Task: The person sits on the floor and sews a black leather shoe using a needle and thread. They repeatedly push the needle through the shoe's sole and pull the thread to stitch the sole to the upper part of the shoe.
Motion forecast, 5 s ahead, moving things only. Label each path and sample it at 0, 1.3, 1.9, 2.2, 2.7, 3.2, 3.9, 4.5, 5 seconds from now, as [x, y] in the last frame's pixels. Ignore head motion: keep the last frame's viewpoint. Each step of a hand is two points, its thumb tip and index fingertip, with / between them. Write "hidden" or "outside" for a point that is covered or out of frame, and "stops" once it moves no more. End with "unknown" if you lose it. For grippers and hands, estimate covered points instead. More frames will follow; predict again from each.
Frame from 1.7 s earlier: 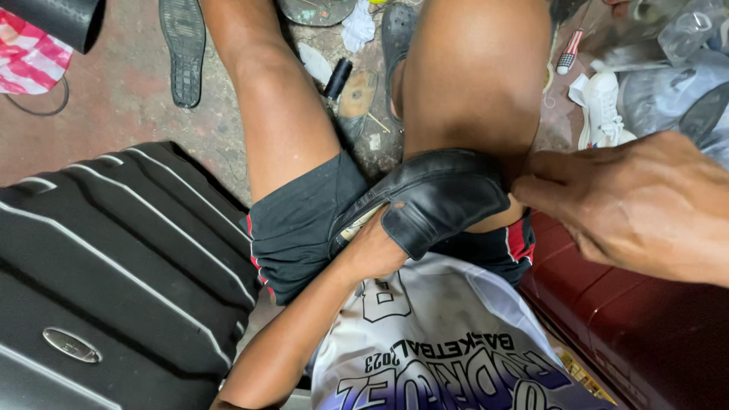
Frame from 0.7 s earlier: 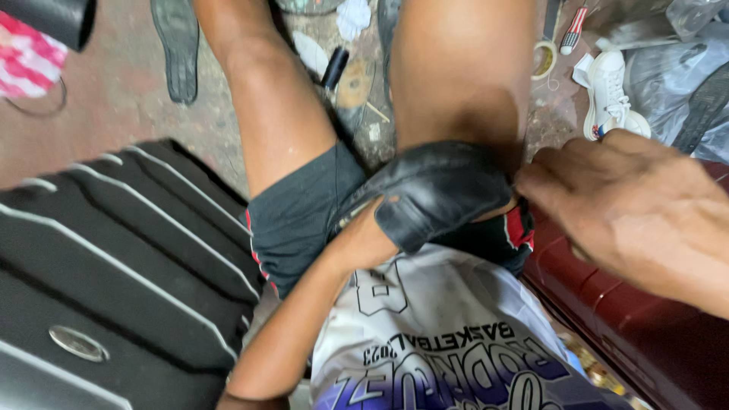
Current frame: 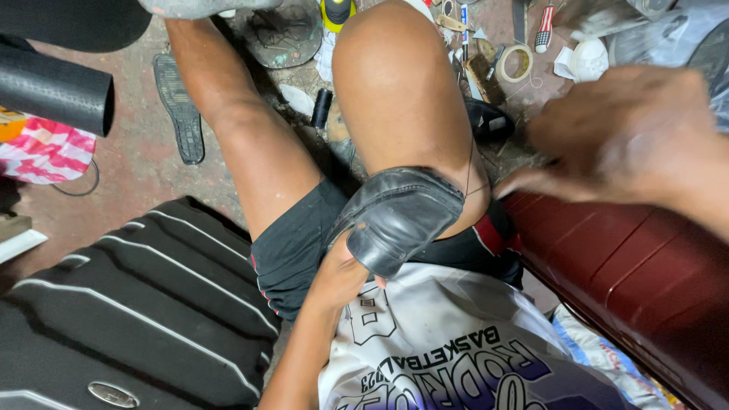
black leather loafer: [393, 222] [361, 230] [361, 230] [361, 230] [361, 230] [356, 244] [370, 242] [373, 232] [374, 218]
stitching awl with yellow handle: hidden [580, 188] [580, 173] [580, 166] [579, 154] [503, 158] [494, 161] [493, 159] [469, 172]
black sewing thread: [469, 165] [482, 218] [468, 238] [467, 234] [499, 185] [468, 180] [485, 160] [470, 159] hidden
left hand: [386, 251]/[390, 233] [491, 233]/[488, 152] [501, 248]/[445, 158] [501, 246]/[440, 147] [325, 244]/[326, 187] [329, 237]/[329, 234] [264, 285]/[267, 310] [379, 260]/[358, 239] [359, 254]/[356, 252]
right hand: [515, 182]/[566, 145] [536, 233]/[528, 220] [566, 151]/[553, 128] [562, 183]/[568, 167] [546, 197]/[528, 139] [470, 209]/[445, 148] [461, 194]/[439, 142] [461, 200]/[434, 145] [447, 229]/[415, 138]

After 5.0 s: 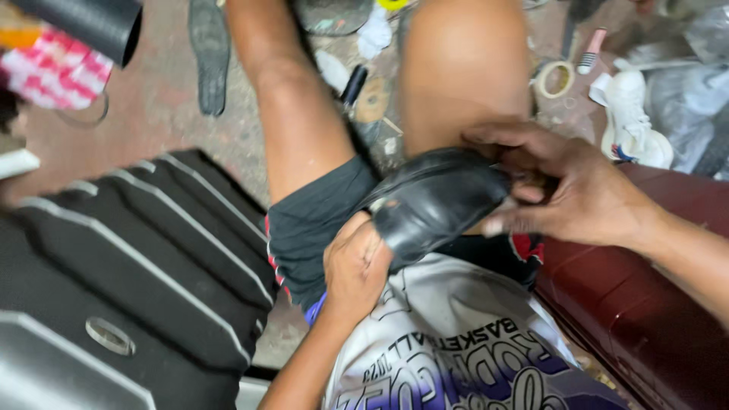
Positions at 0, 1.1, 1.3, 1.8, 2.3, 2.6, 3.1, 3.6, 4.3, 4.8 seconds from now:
black leather loafer: [431, 205] [419, 216] [414, 215] [413, 234] [445, 217] [450, 233] [413, 274] [423, 285] [456, 212] [455, 187]
stitching awl with yellow handle: [529, 179] [586, 150] [535, 173] [525, 162] [537, 195] [598, 197] [440, 285] [448, 290] [503, 202] hidden
black sewing thread: hidden [511, 183] [500, 184] [477, 187] [505, 175] [547, 206] stops
left hand: [388, 242]/[385, 239] [381, 244]/[387, 233] [391, 242]/[390, 238] [380, 270]/[361, 291] [469, 256]/[404, 172] [476, 265]/[446, 180] [446, 325]/[415, 234] [466, 312]/[425, 242] [471, 215]/[460, 167] [480, 194]/[463, 143]
right hand: [491, 232]/[481, 136] [547, 169]/[544, 180] [533, 157]/[528, 181] [498, 165]/[506, 192] [538, 139]/[528, 170] [603, 177]/[557, 168] [488, 301]/[454, 273] [507, 314]/[473, 280] [551, 227]/[513, 196] [551, 231]/[499, 188]

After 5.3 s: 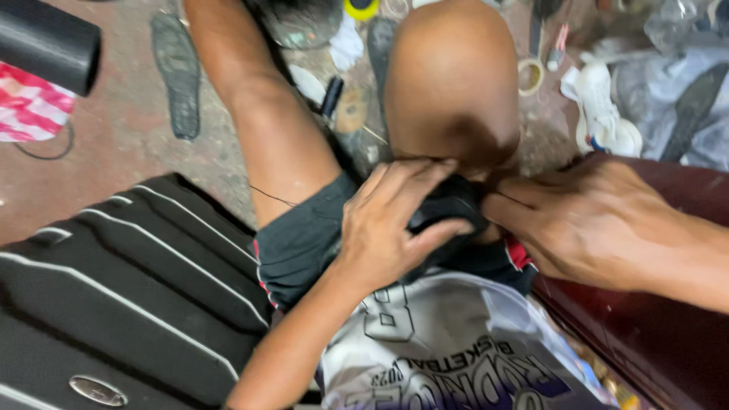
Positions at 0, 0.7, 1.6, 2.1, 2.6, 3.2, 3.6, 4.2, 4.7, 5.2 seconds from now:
black leather loafer: [439, 214] [435, 225] [447, 240] [443, 276] [426, 252] [413, 232] [412, 236] [397, 216] [415, 199] [413, 185]
stitching awl with yellow handle: hidden [597, 183] [614, 204] [554, 223] [524, 206] [510, 209] hidden hidden hidden [532, 184]
black sewing thread: [279, 199] [279, 199] [511, 157] [499, 169] [482, 157] [470, 158] [475, 160] [485, 141] hidden hidden
left hand: [459, 225]/[442, 169] [366, 252]/[359, 248] [383, 316]/[386, 316] [393, 330]/[389, 324] [395, 286]/[401, 256] [408, 275]/[415, 266] [414, 280]/[420, 267] [411, 260]/[420, 232] [424, 234]/[430, 206] [424, 220]/[432, 195]
right hand: [534, 228]/[503, 205] [578, 190]/[557, 179] [590, 214]/[563, 200] [586, 236]/[560, 215] [605, 224]/[544, 195] [550, 215]/[548, 212] [539, 235]/[514, 210] [545, 220]/[536, 223] [548, 213]/[537, 196] [549, 190]/[542, 176]

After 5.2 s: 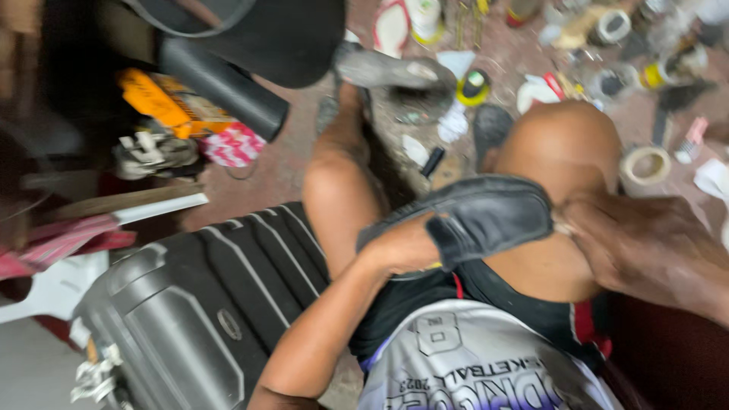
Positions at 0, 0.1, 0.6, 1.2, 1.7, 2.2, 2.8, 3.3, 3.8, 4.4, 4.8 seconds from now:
black leather loafer: [461, 219] [463, 213] [451, 223] [445, 227] [429, 205] [429, 205] [429, 205] [429, 205] [429, 205] [490, 244] [463, 216]
stitching awl with yellow handle: [563, 227] [563, 221] [559, 226] [650, 179] [640, 206] [600, 197] [631, 195] [613, 206] [597, 216] [601, 210] [604, 206]
black sewing thread: hidden hidden hidden [572, 205] [589, 197] [552, 204] [565, 229] [579, 244] [557, 223] hidden hidden
left hand: [467, 248]/[480, 231] [464, 244]/[476, 232] [450, 249]/[453, 238] [422, 254]/[432, 247] [576, 225]/[579, 196] [528, 183]/[529, 149] [573, 246]/[589, 160] [593, 265]/[577, 151] [567, 239]/[535, 141] [493, 221]/[489, 201] [412, 226]/[406, 224]
right hand: [579, 234]/[571, 221] [572, 230]/[569, 215] [572, 232]/[563, 209] [620, 199]/[694, 178] [599, 232]/[668, 203] [570, 221]/[577, 209] [601, 241]/[599, 227] [601, 209]/[591, 185] [628, 205]/[612, 188] unknown

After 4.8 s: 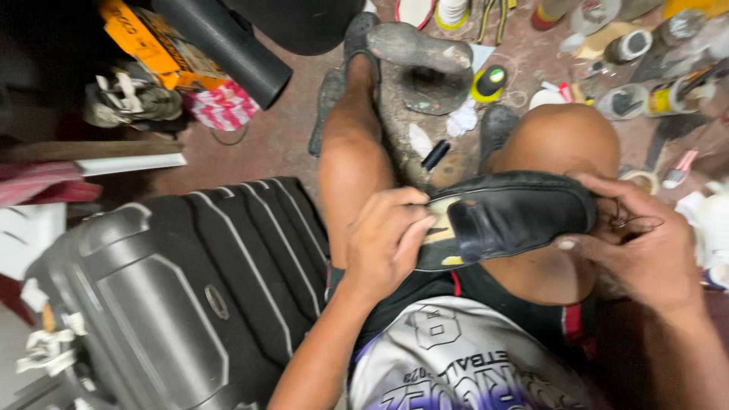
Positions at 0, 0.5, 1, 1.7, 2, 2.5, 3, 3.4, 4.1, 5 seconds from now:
black leather loafer: [492, 222] [474, 210] [477, 209] [487, 212] [490, 211] [487, 205] [485, 210] [481, 208] [468, 223] [501, 224]
stitching awl with yellow handle: [617, 223] [597, 218] [609, 208] [609, 207] [617, 207] [613, 210] [646, 222] [636, 219] hidden [590, 259]
black sewing thread: hidden hidden [357, 209] [360, 214] [363, 209] [361, 207] [353, 213] [357, 208] [555, 173] [558, 180]
left hand: [424, 223]/[418, 220] [367, 246]/[345, 266] [296, 233]/[269, 218] [447, 241]/[433, 242] [427, 249]/[419, 245] [451, 236]/[441, 233] [439, 234]/[436, 238] [435, 236]/[434, 227] [442, 247]/[437, 244] [452, 247]/[472, 200]
right hand: [566, 243]/[581, 181] [537, 229]/[558, 176] [549, 222]/[568, 171] [548, 224]/[569, 169] [556, 223]/[579, 171] [549, 225]/[574, 169] [560, 254]/[591, 165] [584, 217]/[592, 211] [531, 201]/[551, 213] [618, 284]/[606, 256]

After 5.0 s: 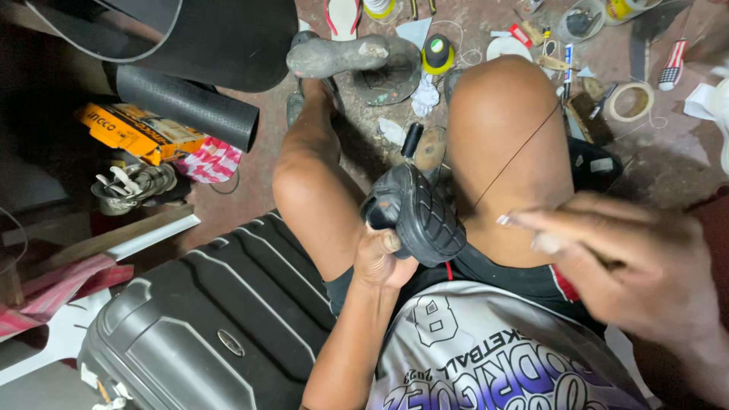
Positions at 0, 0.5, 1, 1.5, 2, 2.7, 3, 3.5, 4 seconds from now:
black leather loafer: [417, 214] [409, 220] [401, 204] [378, 177] [372, 169] [408, 166] [428, 155] [444, 143] [455, 148]
stitching awl with yellow handle: [515, 221] [452, 260] [452, 236] [459, 189] [460, 179] [519, 161] [594, 148] [615, 141] [644, 137]
black sewing thread: [518, 154] [518, 154] [518, 154] [518, 154] [518, 154] [509, 116] [321, 233] [308, 225] [321, 234]
left hand: [397, 242]/[414, 191] [399, 247]/[411, 196] [416, 236]/[407, 188] [440, 198]/[426, 180] [443, 189]/[432, 171] [293, 231]/[309, 238] [287, 262]/[264, 249] [355, 224]/[348, 221] [368, 235]/[349, 231]
right hand: [548, 238]/[526, 215] [499, 281]/[459, 254] [507, 275]/[465, 233] [506, 220]/[468, 191] [491, 213]/[468, 190] [535, 170]/[520, 152] [563, 158]/[546, 153] [589, 151]/[572, 145] [627, 141]/[610, 132]

